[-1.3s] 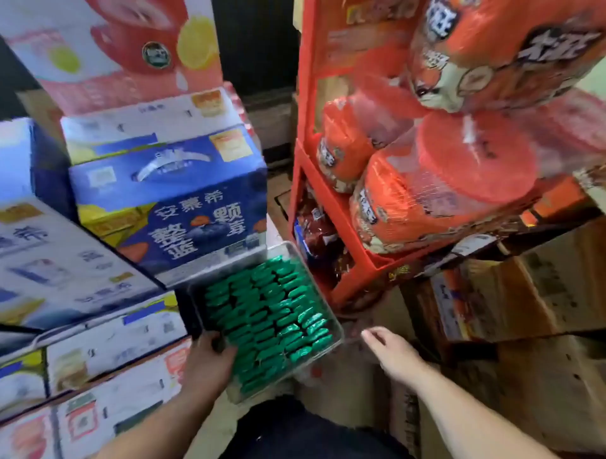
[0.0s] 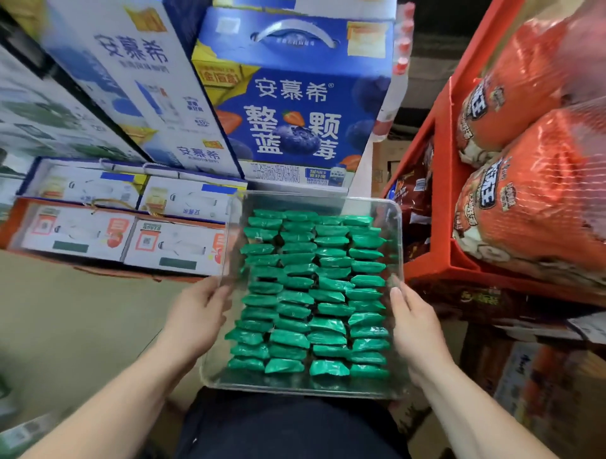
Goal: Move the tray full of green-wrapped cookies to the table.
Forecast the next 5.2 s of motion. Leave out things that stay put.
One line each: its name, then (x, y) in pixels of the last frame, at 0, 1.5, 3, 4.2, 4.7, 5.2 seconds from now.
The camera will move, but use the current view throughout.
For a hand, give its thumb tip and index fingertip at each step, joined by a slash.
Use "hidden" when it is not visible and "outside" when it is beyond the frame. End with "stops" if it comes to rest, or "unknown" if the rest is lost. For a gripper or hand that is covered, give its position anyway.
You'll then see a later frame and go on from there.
clear plastic tray of green-wrapped cookies: (308, 293) outside outside outside outside outside
green-wrapped cookie packet: (369, 372) outside outside outside outside outside
green-wrapped cookie packet: (367, 359) outside outside outside outside outside
green-wrapped cookie packet: (370, 345) outside outside outside outside outside
green-wrapped cookie packet: (369, 332) outside outside outside outside outside
green-wrapped cookie packet: (366, 320) outside outside outside outside outside
left hand: (224, 287)/(236, 287) outside outside outside outside outside
right hand: (395, 286)/(382, 274) outside outside outside outside outside

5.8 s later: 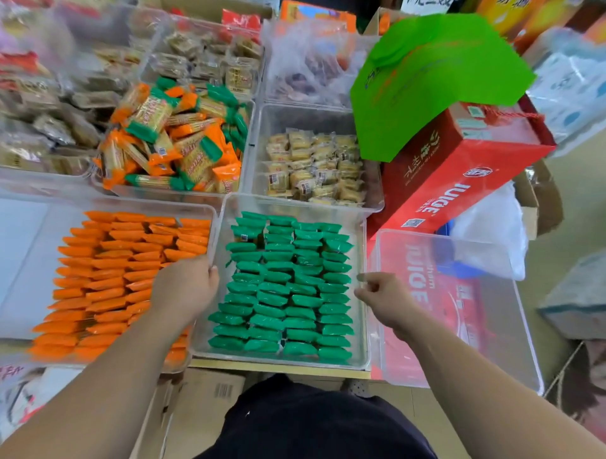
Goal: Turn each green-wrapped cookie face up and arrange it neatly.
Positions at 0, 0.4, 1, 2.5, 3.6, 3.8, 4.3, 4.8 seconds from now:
green-wrapped cookie packet: (334, 354) (337, 349) (339, 348) (374, 298) (409, 316) (401, 316) (403, 299) (388, 310)
left hand: (214, 262)/(207, 277) (218, 264)/(211, 275) (211, 320)/(208, 297) (323, 303)/(335, 300) (367, 303)/(372, 302) (376, 303)/(362, 303) (367, 314)/(358, 307) (351, 311)/(368, 288)
right hand: (358, 290)/(359, 277) (359, 285)/(362, 271) (355, 286)/(369, 263) (419, 301)/(410, 308) (444, 309)/(462, 327) (434, 305)/(466, 326) (460, 306)/(450, 300) (438, 332)/(444, 334)

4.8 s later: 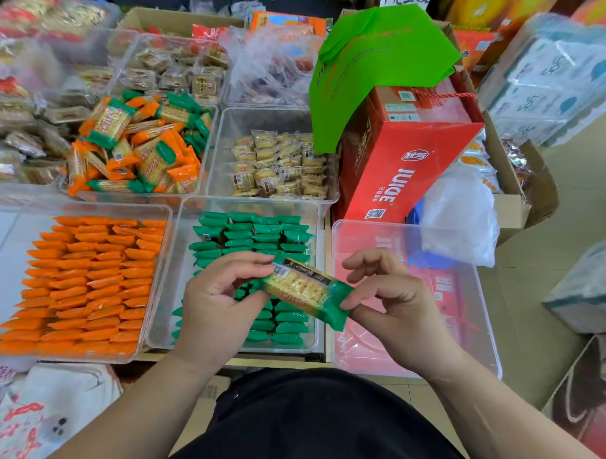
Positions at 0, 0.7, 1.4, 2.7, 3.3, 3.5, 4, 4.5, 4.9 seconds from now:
green-wrapped cookie packet: (301, 289) (313, 302) (292, 336) (287, 339) stops
green-wrapped cookie packet: (291, 328) (291, 328) (291, 328) (243, 281) (240, 309) (250, 319) (278, 315) (291, 274) (285, 275)
left hand: (267, 292)/(272, 267) (275, 329)/(278, 319) (282, 312)/(274, 310) (226, 278)/(227, 282) (219, 301)/(219, 305) (228, 300)/(227, 304) (270, 298)/(268, 279) (265, 295)/(267, 262) (248, 285)/(264, 264)
right hand: (340, 306)/(342, 307) (327, 304)/(326, 296) (305, 338)/(292, 327) (278, 335)/(303, 345) (285, 336)/(291, 341) (285, 311)/(288, 291) (305, 276)/(296, 290) (331, 268)/(331, 267) (328, 275)/(313, 264)

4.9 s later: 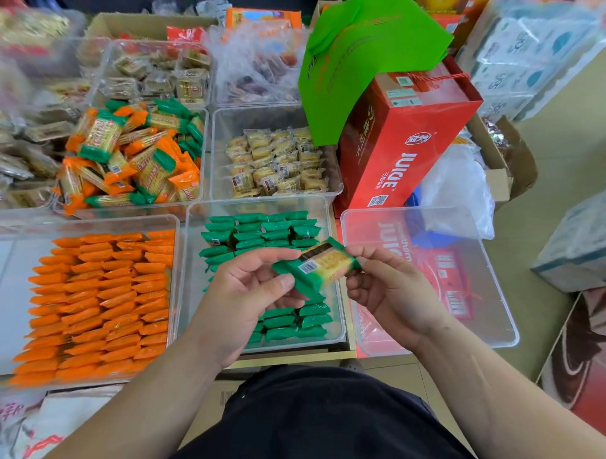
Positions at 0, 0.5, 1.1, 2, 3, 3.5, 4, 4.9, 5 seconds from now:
green-wrapped cookie packet: (318, 267) (313, 277) (343, 282) (309, 316) (313, 322) stops
green-wrapped cookie packet: (315, 308) (315, 308) (315, 308) (297, 297) (266, 292) (283, 295) (320, 284) (326, 274) (319, 279)
left hand: (287, 281)/(299, 259) (277, 267)/(285, 275) (303, 311)/(305, 300) (284, 285)/(281, 294) (248, 292)/(249, 297) (260, 293)/(261, 299) (281, 270)/(286, 260) (281, 284)/(287, 268) (279, 273)/(284, 283)
right hand: (356, 263)/(341, 253) (342, 261)/(357, 284) (360, 277)/(362, 260) (334, 332)/(320, 326) (324, 321)/(310, 316) (327, 290)/(319, 278) (346, 281)/(344, 266) (366, 288)/(353, 269) (355, 286)/(355, 291)

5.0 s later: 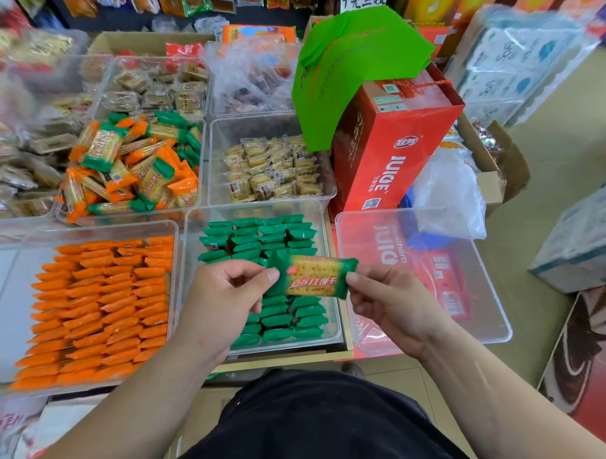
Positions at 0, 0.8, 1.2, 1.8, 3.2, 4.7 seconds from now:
green-wrapped cookie packet: (312, 275) (308, 272) (319, 282) (330, 310) (307, 312) (307, 312)
green-wrapped cookie packet: hidden hidden hidden hidden (252, 282) (311, 283)
left hand: (273, 269)/(278, 279) (268, 278)/(270, 279) (287, 287)/(287, 286) (293, 309)/(285, 313) (236, 287)/(237, 289) (281, 297)/(318, 271)
right hand: (346, 280)/(345, 285) (346, 258)/(341, 264) (341, 286)/(346, 261) (344, 320)/(336, 307) (315, 310)/(303, 297) (336, 262)/(335, 265)

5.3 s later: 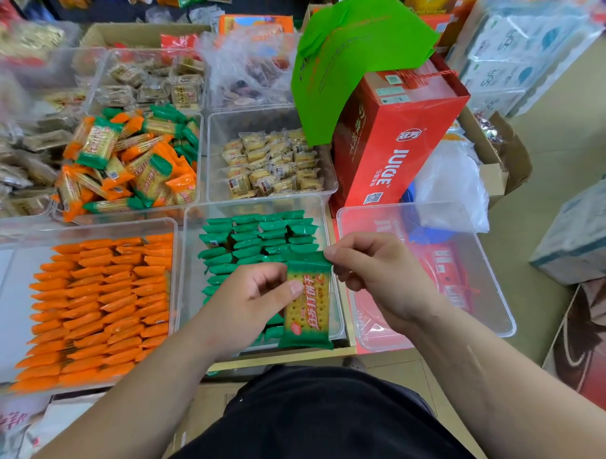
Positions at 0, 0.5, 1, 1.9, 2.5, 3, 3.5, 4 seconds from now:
green-wrapped cookie packet: (308, 303) (298, 271) (337, 275) (302, 294) (305, 289) (309, 297) stops
green-wrapped cookie packet: hidden hidden hidden (291, 278) (255, 268) (263, 283) (305, 264) (325, 254)
left hand: (299, 281)/(313, 280) (302, 274)/(310, 256) (295, 283)/(293, 271) (281, 266)/(276, 265) (244, 267)/(238, 263) (251, 284)/(246, 279) (272, 268)/(272, 255) (292, 271)/(280, 268)
right hand: (326, 253)/(327, 263) (327, 245)/(321, 257) (351, 274)/(358, 257) (338, 320)/(326, 316) (329, 297)/(318, 295) (320, 295)/(319, 295) (342, 276)/(342, 269) (360, 251)/(373, 252)

